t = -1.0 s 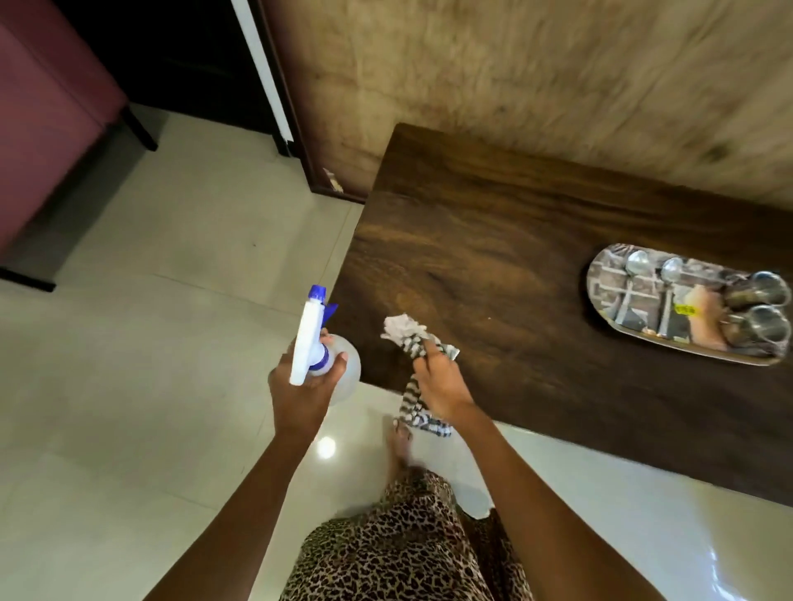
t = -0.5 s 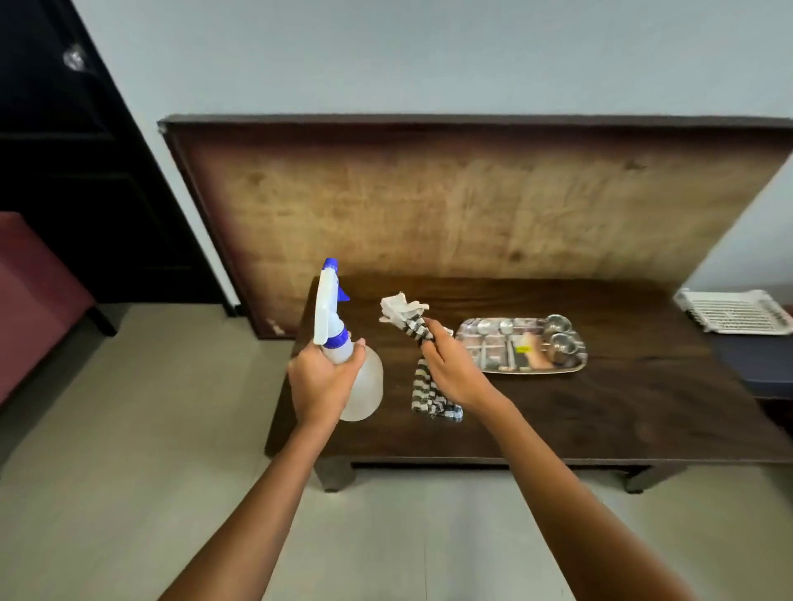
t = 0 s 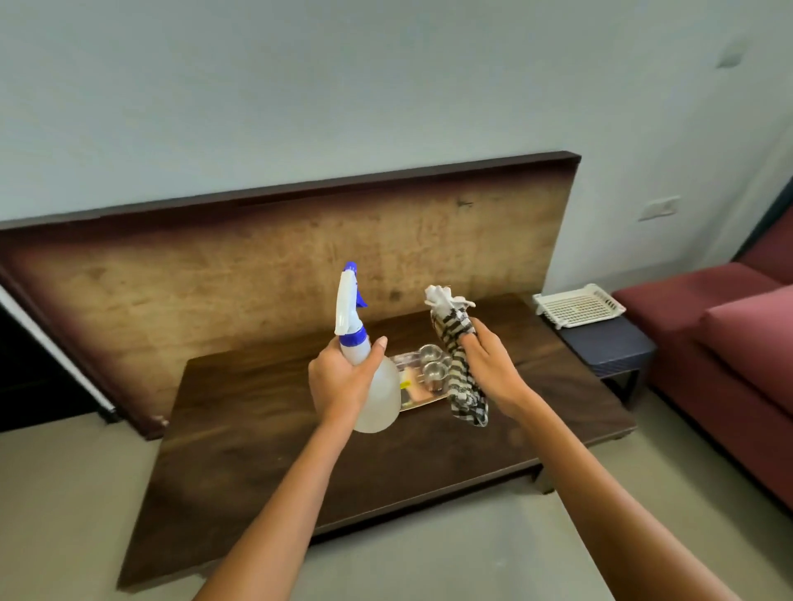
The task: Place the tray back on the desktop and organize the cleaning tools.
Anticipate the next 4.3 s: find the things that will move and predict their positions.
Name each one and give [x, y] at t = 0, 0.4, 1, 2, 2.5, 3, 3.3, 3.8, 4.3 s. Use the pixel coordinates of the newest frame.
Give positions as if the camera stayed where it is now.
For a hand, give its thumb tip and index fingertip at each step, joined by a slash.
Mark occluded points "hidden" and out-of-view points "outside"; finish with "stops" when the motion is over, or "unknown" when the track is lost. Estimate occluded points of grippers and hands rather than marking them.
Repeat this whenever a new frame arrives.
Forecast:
white spray bottle with blue nozzle: [363, 366] [512, 323] [580, 243] [587, 252] [578, 283] [576, 294] [574, 294] [570, 305] [588, 319]
black and white checkered cloth: [457, 358] [597, 323] [654, 257] [630, 271] [593, 294] [594, 298] [596, 300] [599, 304] [616, 318]
white perforated plastic basket: [579, 306] [579, 306] [579, 306] [579, 306] [579, 306] [579, 306] [579, 306] [582, 309] [600, 324]
left hand: [389, 335]/[371, 340] [539, 287]/[516, 298] [594, 219]/[581, 232] [595, 241]/[583, 245] [586, 271]/[574, 277] [593, 287]/[564, 291] [574, 292]/[553, 302] [562, 320]/[557, 316] [581, 333]/[574, 330]
right hand: [469, 333]/[450, 328] [609, 296]/[591, 286] [662, 236]/[646, 235] [633, 258]/[624, 260] [595, 292]/[594, 283] [587, 296]/[586, 290] [616, 289]/[617, 288] [622, 302]/[615, 299] [641, 314]/[633, 313]

